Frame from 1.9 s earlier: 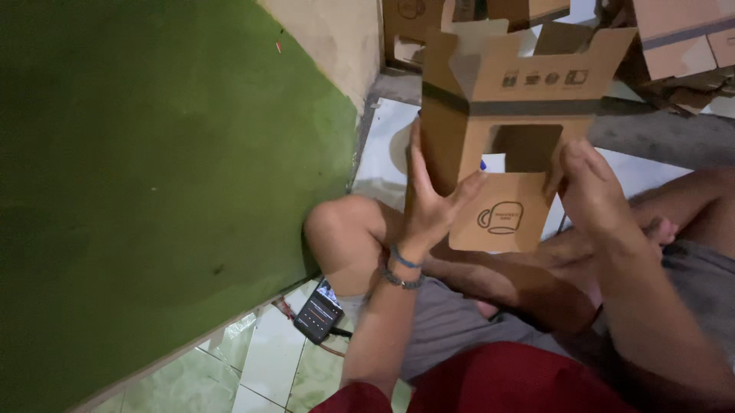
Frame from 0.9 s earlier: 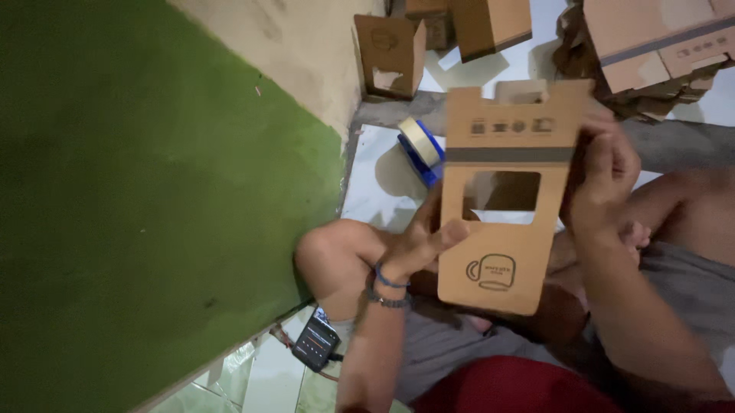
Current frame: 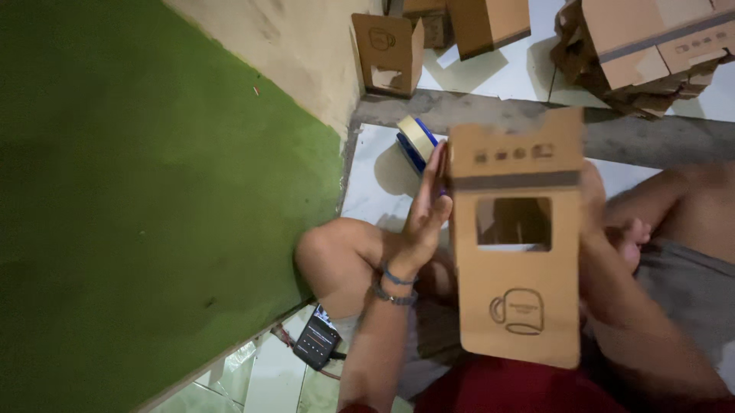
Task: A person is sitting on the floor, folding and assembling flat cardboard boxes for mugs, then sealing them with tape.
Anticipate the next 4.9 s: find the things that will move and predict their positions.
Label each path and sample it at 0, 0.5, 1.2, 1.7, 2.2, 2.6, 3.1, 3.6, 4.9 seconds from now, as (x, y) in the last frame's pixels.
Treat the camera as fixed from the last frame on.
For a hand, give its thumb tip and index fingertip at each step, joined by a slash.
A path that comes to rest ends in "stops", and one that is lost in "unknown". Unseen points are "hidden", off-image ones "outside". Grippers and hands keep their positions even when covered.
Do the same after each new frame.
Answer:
brown cardboard mug box: (517, 224) (498, 234) (500, 195) (472, 180) (488, 187) (492, 187) (579, 101) (483, 163) (486, 168)
left hand: (446, 206)/(441, 155) (431, 205)/(440, 218) (463, 204)/(456, 171) (474, 216)/(424, 156) (490, 232)/(445, 163) (485, 214)/(478, 218) (467, 226)/(463, 199) (454, 207)/(455, 176) (488, 230)/(488, 203)
right hand: (573, 158)/(556, 143) (551, 161)/(536, 164) (592, 131)/(577, 152) (507, 193)/(496, 149) (529, 212)/(527, 213) (511, 223)/(512, 205) (651, 159)/(651, 145) (614, 213)/(569, 196) (509, 182)/(521, 150)

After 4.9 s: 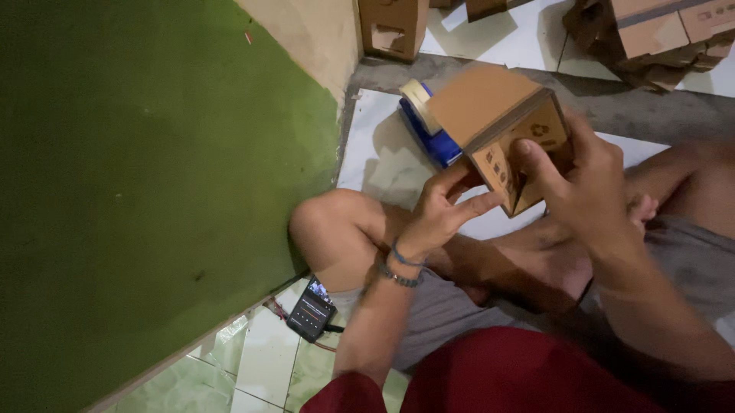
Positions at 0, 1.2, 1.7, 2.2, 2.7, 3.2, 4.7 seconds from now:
brown cardboard mug box: (502, 135) (449, 135) (389, 125) (395, 126) (397, 126) (402, 128) (409, 128)
blue tape dispenser: (425, 126) hidden hidden hidden (449, 98) (456, 100) (439, 85)
left hand: (500, 202)/(500, 174) (456, 203)/(455, 179) (418, 180)/(403, 144) (424, 180)/(413, 146) (426, 182)/(410, 149) (429, 179)/(415, 145) (434, 178)/(415, 142)
right hand: (526, 151)/(541, 116) (506, 161)/(496, 89) (458, 153)/(468, 146) (463, 160)/(466, 168) (463, 165)/(461, 172) (473, 166)/(460, 166) (503, 164)/(497, 173)

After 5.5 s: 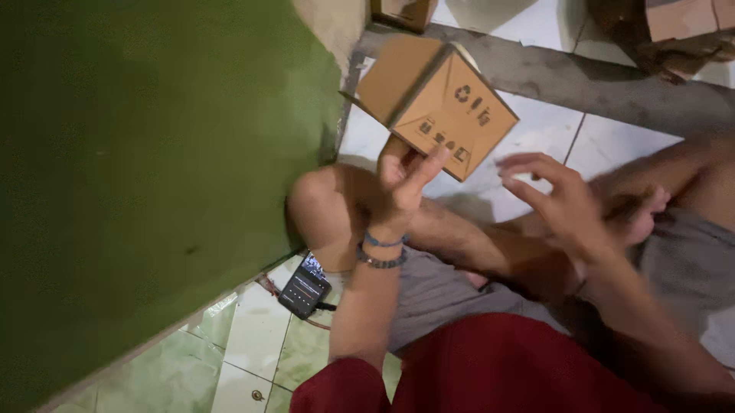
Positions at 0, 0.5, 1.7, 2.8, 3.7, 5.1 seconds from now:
brown cardboard mug box: (434, 106) (451, 117) (464, 124) outside outside outside
brown cardboard mug box: (691, 16) (691, 16) (691, 16) (691, 16) outside (547, 136)
left hand: (446, 158)/(437, 126) (468, 164)/(468, 142) (460, 165)/(463, 140) (440, 140)/(454, 124) (470, 138)/(484, 126) (505, 188)/(516, 134)
right hand: (506, 188)/(502, 181) (520, 183)/(536, 107) (532, 167)/(558, 91) outside (644, 35)/(677, 24) (540, 144)/(606, 47)

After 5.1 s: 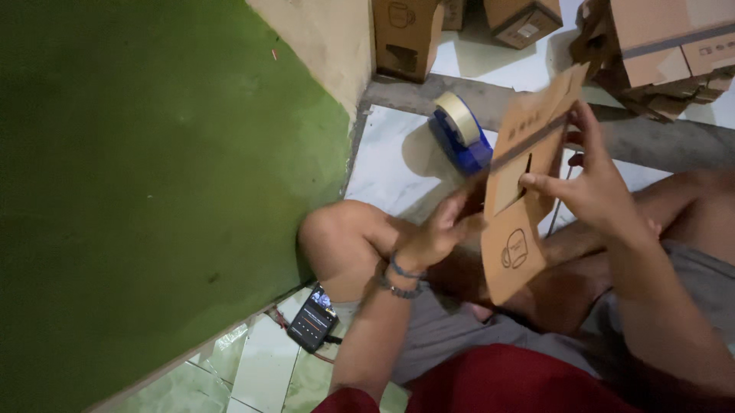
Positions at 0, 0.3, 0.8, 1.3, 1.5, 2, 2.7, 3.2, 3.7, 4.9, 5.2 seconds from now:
brown cardboard mug box: (528, 178) (531, 182) (518, 164) (511, 177) (523, 189) (526, 219) (521, 226) (480, 177) (493, 167) (507, 157) (497, 161)
left hand: (493, 225)/(503, 176) (488, 215)/(452, 151) (455, 182)/(437, 163) (485, 200)/(423, 138) (494, 214)/(440, 139) (481, 201)/(463, 147) (468, 193)/(446, 163) (481, 191)/(431, 132) (497, 213)/(443, 141) (495, 204)/(470, 159) (468, 199)/(469, 201)
right hand: (526, 184)/(577, 101) (568, 206)/(568, 157) (579, 173)/(581, 188) (568, 179)/(557, 173) (591, 173)/(569, 137) (594, 173)/(565, 171) (577, 161)/(560, 167) (543, 162)/(546, 135) (550, 161)/(546, 146) (530, 182)/(523, 196) (528, 199)/(525, 161)

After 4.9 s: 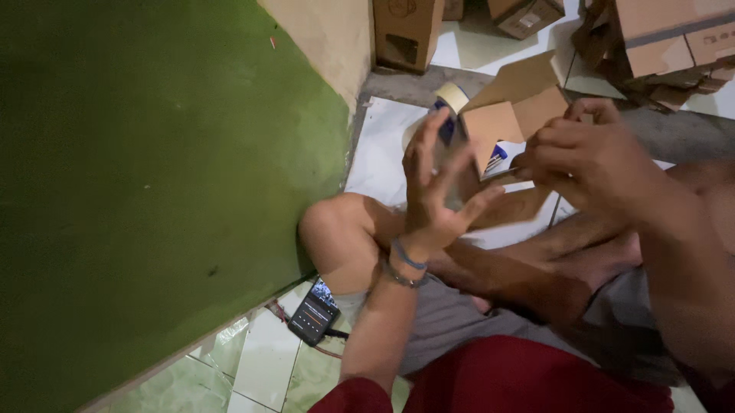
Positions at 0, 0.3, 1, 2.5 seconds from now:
brown cardboard mug box: (511, 143) (501, 148) (451, 120) (461, 142)
left hand: (498, 192)/(473, 145) (471, 187)/(471, 189) (453, 175)/(441, 149) (482, 198)/(479, 169)
right hand: (533, 170)/(525, 185) (531, 187)/(528, 148) (474, 184)/(466, 177) (479, 171)/(495, 105)

